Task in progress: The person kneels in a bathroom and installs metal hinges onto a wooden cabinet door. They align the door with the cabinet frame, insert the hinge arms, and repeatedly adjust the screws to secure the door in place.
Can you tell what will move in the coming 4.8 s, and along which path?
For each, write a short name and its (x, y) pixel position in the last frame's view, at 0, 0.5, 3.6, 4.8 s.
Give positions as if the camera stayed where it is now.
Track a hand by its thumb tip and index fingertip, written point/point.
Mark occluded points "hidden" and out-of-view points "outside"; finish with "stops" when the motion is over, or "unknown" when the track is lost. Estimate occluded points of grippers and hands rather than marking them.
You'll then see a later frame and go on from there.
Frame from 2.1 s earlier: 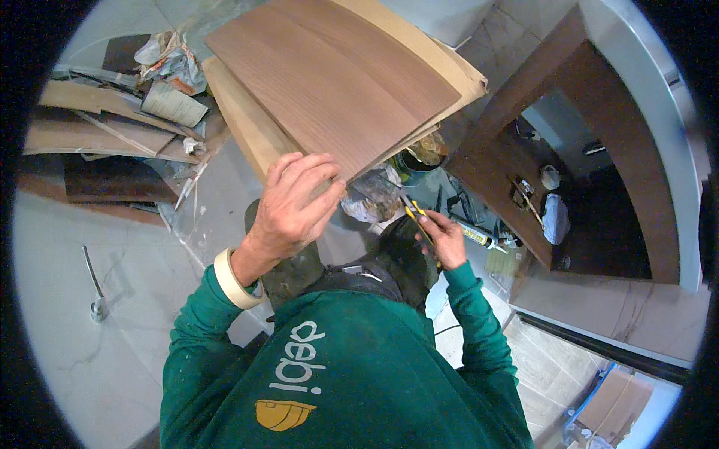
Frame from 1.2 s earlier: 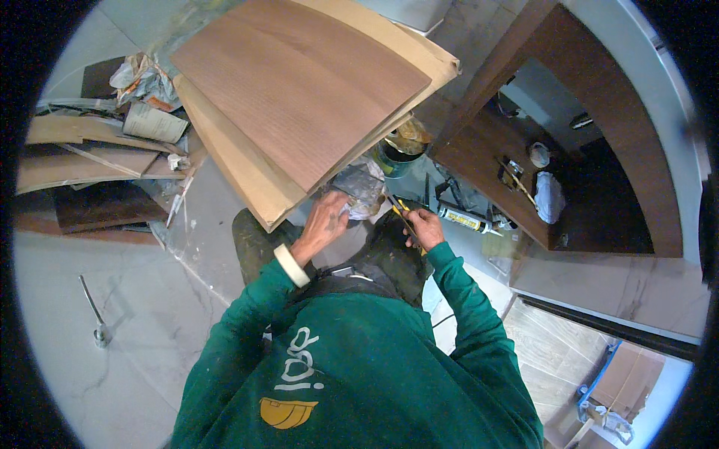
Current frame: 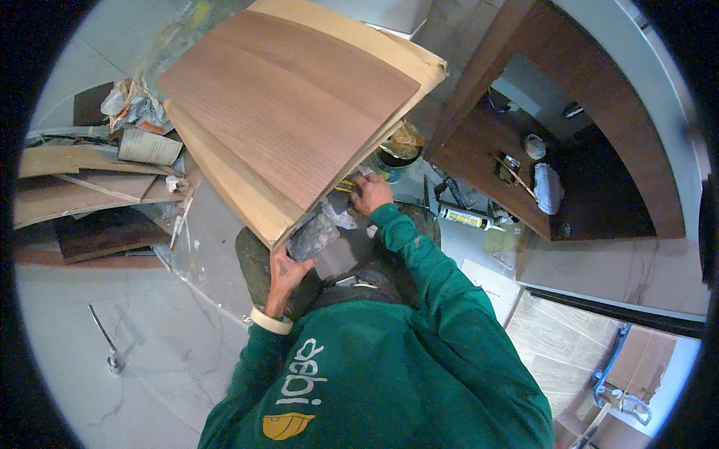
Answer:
yellow and black utility knife: (348, 186) (358, 201) stops
gray sanding block: (312, 237) (318, 249) (466, 291) (477, 242)
left hand: (316, 258)/(297, 231) (316, 272)/(294, 242) (412, 283)/(429, 237) (379, 293)/(360, 222)
right hand: (354, 194)/(356, 178) (355, 218)/(356, 208) unknown

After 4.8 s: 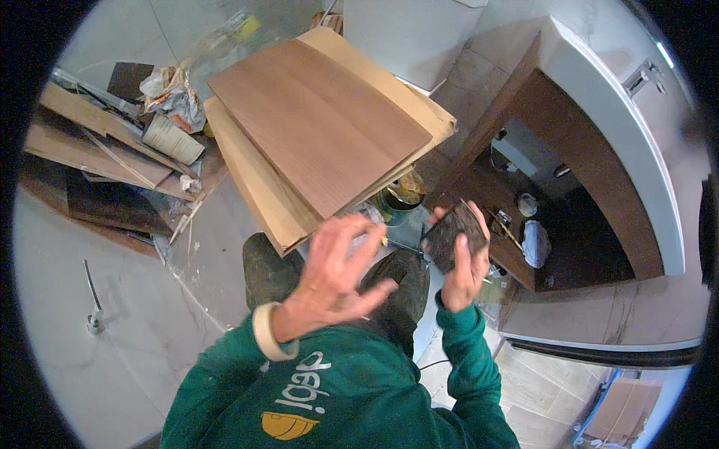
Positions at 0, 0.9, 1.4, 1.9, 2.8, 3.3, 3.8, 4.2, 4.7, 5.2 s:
brown wooden cabinet door with hinges: (320, 121) (322, 122) (322, 123) (318, 113) (321, 127) (316, 124) (309, 121) (309, 121) (304, 116) (305, 116)
gray sanding block: (453, 236) (390, 173) (445, 143) (437, 238) (404, 256) (404, 261) (392, 270) (284, 273) (281, 186) (276, 178)
left hand: (384, 282)/(382, 224) (302, 231)/(299, 181) (302, 232)/(300, 183) (364, 204)/(385, 172) (318, 229)/(319, 208) (306, 230)/(305, 195) (329, 292)/(324, 248) (311, 275)/(320, 265) (295, 175)/(296, 166) (287, 168)/(286, 158)
right hand: (457, 236)/(462, 205) (395, 194)/(389, 156) (447, 169)/(454, 139) (442, 237)/(444, 224) (405, 250)/(405, 244) (407, 251)/(405, 244) (404, 262)/(395, 250) (309, 259)/(309, 230) (333, 225)/(327, 193) (344, 225)/(335, 190)

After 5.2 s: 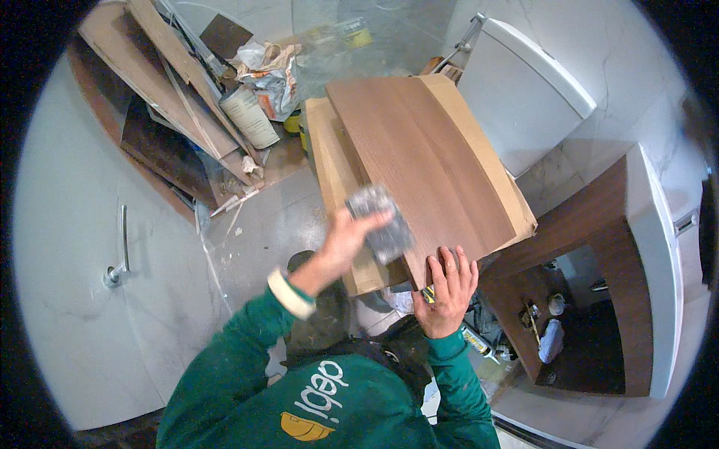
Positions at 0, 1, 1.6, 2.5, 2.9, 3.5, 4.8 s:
brown wooden cabinet door with hinges: (421, 171) (420, 169) (426, 180) (450, 201) (435, 187) (418, 168) (425, 305)
gray sanding block: (380, 223) (321, 102) (360, 309) (423, 279) (421, 284) (421, 284) hidden
left hand: (388, 214)/(386, 202) (328, 91)/(326, 92) (354, 299)/(362, 297) (365, 233)/(372, 236) (342, 158)/(347, 169) (371, 134)/(375, 132) (337, 332)/(351, 254)
right hand: (421, 289)/(430, 258) (431, 295)/(436, 264) (359, 332)/(383, 298) (417, 285)/(429, 272) (507, 249)/(514, 239) (481, 185)/(489, 188) (470, 360)/(492, 335)

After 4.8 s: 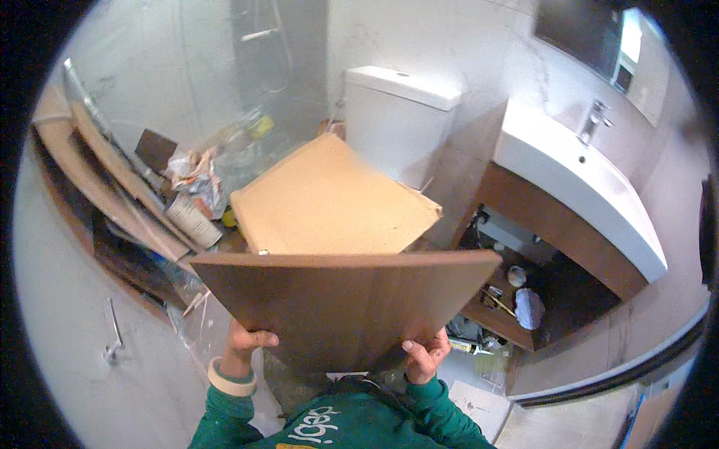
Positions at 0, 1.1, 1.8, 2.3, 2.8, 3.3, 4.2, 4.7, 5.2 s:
brown wooden cabinet door with hinges: (343, 309) (249, 373) (191, 337) (197, 323) (178, 346) (142, 365) (210, 348) (276, 364) (220, 291)
left hand: (277, 344)/(270, 285) (188, 339)/(204, 343) (172, 286)/(173, 270) (193, 339)/(150, 304) (152, 355)/(140, 347) (77, 396)/(64, 373) (89, 415)/(58, 368) unknown
right hand: (409, 343)/(422, 316) (323, 388)/(311, 364) (237, 391)/(226, 357) (241, 377)/(229, 342) (236, 368)/(227, 340) (198, 316)/(200, 271) (294, 249)/(269, 221) (459, 206)/(361, 191) (494, 217)/(396, 198)

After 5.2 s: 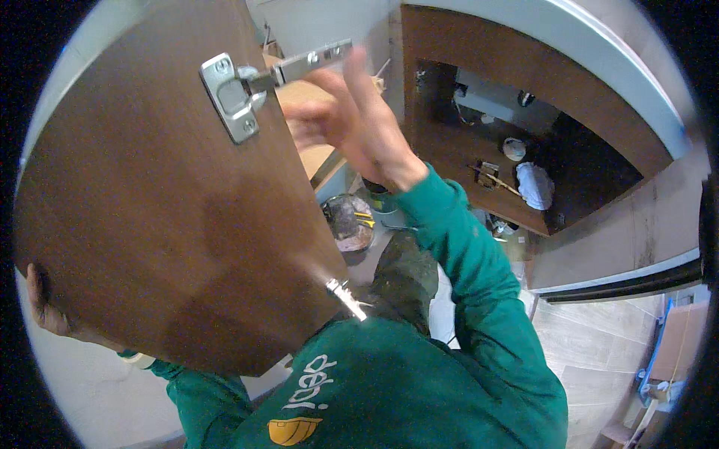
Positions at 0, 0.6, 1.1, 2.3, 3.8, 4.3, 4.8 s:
brown wooden cabinet door with hinges: (169, 213) (172, 248) (198, 264) (218, 240) (229, 216) (254, 194) (323, 207)
left hand: (47, 305)/(37, 284) (60, 324)/(49, 302) (84, 285)/(77, 263) (164, 224)/(163, 207) (180, 224)/(177, 207) (124, 214)/(128, 186) (111, 265)/(111, 243)
right hand: (362, 62)/(291, 84) (346, 305)/(318, 258) (353, 298)/(313, 269) (478, 190)/(498, 160) (511, 301)/(519, 298) (507, 324)/(521, 316) (509, 323)/(522, 315)

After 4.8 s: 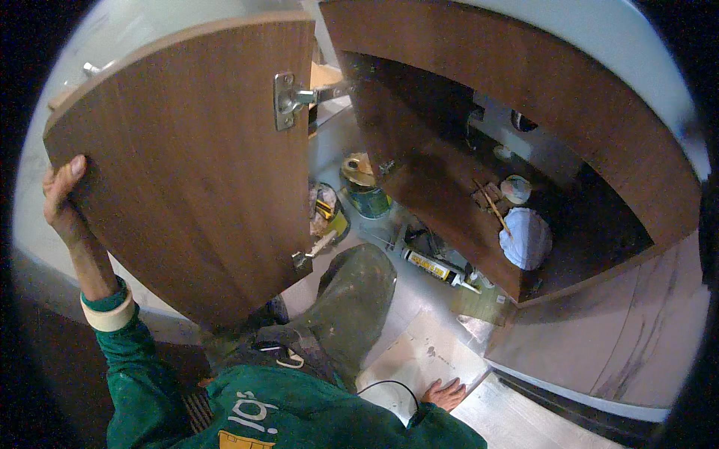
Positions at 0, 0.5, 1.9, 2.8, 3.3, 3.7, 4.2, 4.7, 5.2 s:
brown wooden cabinet door with hinges: (197, 168) (179, 212) (190, 258) (257, 249) (264, 256) (268, 256) (218, 190) (213, 174) (226, 195)
left hand: (73, 158)/(80, 152) (57, 160)/(64, 157) (149, 289)/(129, 266) (211, 303)/(193, 291) (225, 312)/(206, 297) (264, 317)/(244, 303) (230, 283)/(202, 258) (222, 254)/(197, 229) (208, 273)/(206, 267)
right hand: (442, 381)/(460, 380) (437, 382)/(460, 380) (389, 220)/(395, 200) (326, 177)/(335, 150) (326, 192)/(333, 163) (323, 189)/(337, 152) (300, 117)/(321, 85) (313, 94)/(332, 68) (345, 80)/(349, 74)

